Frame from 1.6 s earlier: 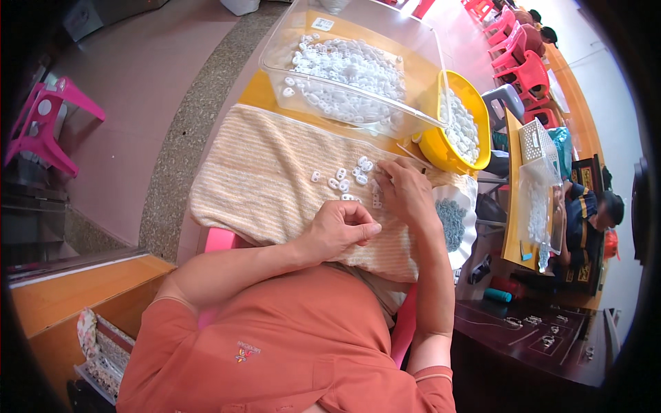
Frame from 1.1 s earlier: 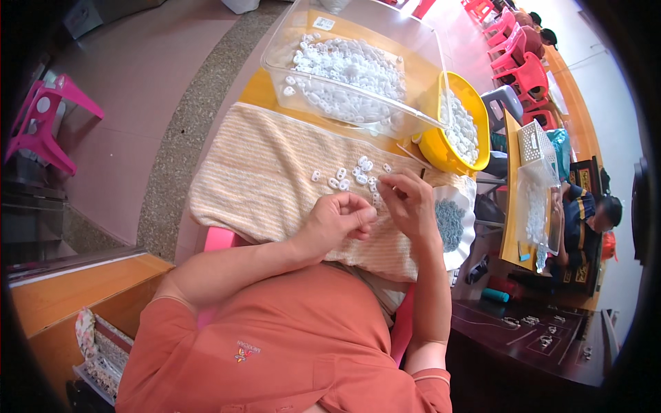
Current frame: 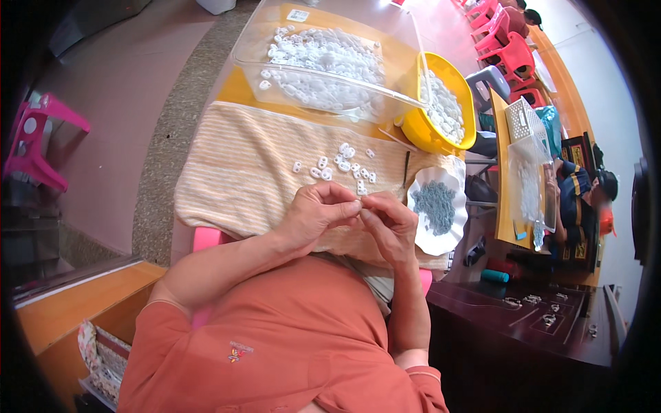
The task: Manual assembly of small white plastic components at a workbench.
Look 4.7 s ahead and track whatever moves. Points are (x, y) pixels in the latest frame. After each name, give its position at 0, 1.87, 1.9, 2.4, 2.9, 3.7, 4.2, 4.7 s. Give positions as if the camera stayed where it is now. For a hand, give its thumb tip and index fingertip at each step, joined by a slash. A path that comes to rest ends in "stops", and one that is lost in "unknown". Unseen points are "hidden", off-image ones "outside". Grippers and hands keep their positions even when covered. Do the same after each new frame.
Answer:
tiny grey metal spring: hidden hidden hidden (421, 212) (371, 214) (366, 215) stops
left hand: (354, 204)/(354, 199) (361, 220)/(361, 216) (361, 220)/(361, 216) (361, 216)/(361, 212) stops
right hand: (364, 214)/(363, 199) (431, 218)/(428, 212) (431, 219)/(428, 212) (422, 216)/(423, 212) (375, 217)/(373, 213) (370, 220)/(367, 217) stops

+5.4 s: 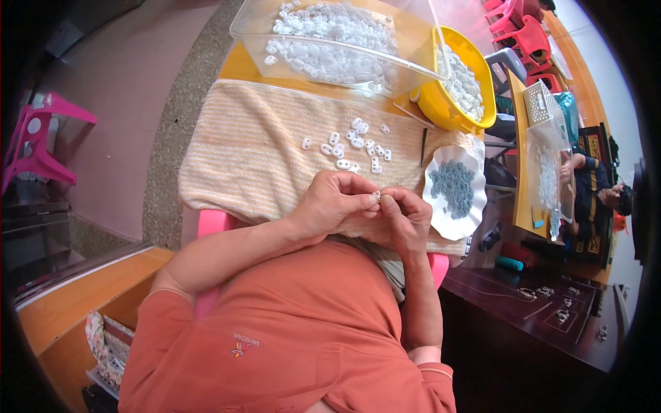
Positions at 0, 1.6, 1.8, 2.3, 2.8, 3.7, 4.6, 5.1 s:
small translucent plastic insert: (377, 196) (377, 195) (377, 194) (382, 202) (382, 196) (373, 183) stops
white oval two-hole plastic shell: hidden hidden hidden hidden (378, 154) (382, 184) stops
left hand: (374, 197)/(377, 192) (373, 195)/(375, 188) (373, 195)/(376, 188) (378, 205)/(381, 196) (376, 199)/(379, 193) (367, 185)/(369, 178) stops
right hand: (384, 198)/(379, 195) (395, 178)/(394, 175) (387, 168)/(388, 163) (350, 161)/(344, 147) (377, 163)/(375, 151) (382, 194)/(379, 175) (382, 193)/(378, 181) (379, 193)/(379, 183)

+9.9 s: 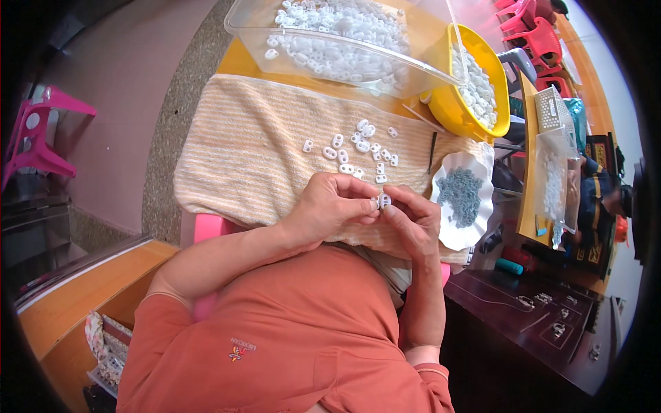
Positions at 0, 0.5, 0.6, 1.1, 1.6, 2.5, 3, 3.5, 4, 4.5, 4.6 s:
small translucent plastic insert: (376, 201) (376, 203) (377, 203) (377, 205) (377, 206) (383, 211) (382, 215) hidden hidden hidden hidden
white oval two-hole plastic shell: (384, 200) (383, 203) (383, 204) (384, 206) (383, 207) (388, 212) (386, 216) (386, 215) (389, 222) (391, 224) (395, 217)
left hand: (373, 203)/(377, 198) (373, 203)/(379, 198) (374, 203)/(379, 197) (374, 206)/(376, 201) (373, 205)/(376, 202) (380, 210)/(376, 209) (379, 215)/(375, 216) (380, 217)/(377, 216) (381, 220)/(378, 221) stops
right hand: (386, 210)/(384, 190) (385, 213)/(382, 193) (385, 213)/(382, 193) (383, 217)/(382, 195) (384, 216)/(383, 194) (387, 223)/(386, 200) (382, 228)/(382, 205) (381, 224)/(381, 206) (383, 230)/(381, 221) (386, 230)/(385, 222) (394, 219)/(394, 213)

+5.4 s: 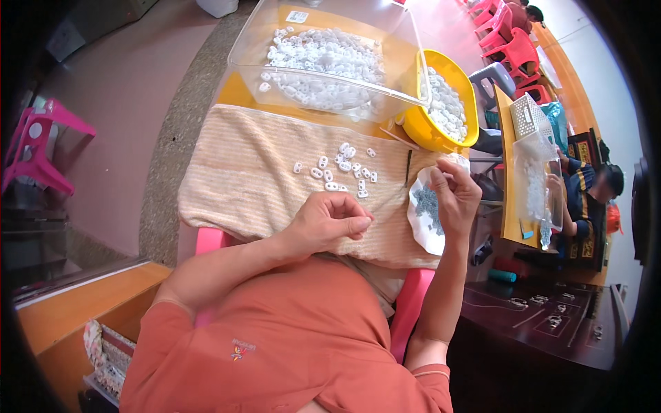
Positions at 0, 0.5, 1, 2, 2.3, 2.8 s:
small translucent plastic insert: hidden hidden hidden (340, 191) (357, 189) (357, 214)
left hand: (365, 223)/(364, 220) (339, 175)/(337, 170) (322, 154)/(320, 150) (332, 170)/(332, 166) (350, 190)/(352, 185) (354, 217)/(353, 214)
right hand: (435, 172)/(437, 162) (396, 200)/(400, 189) (377, 204)/(380, 192) (347, 203)/(347, 198) (361, 196)/(364, 192) (361, 224)/(360, 213)

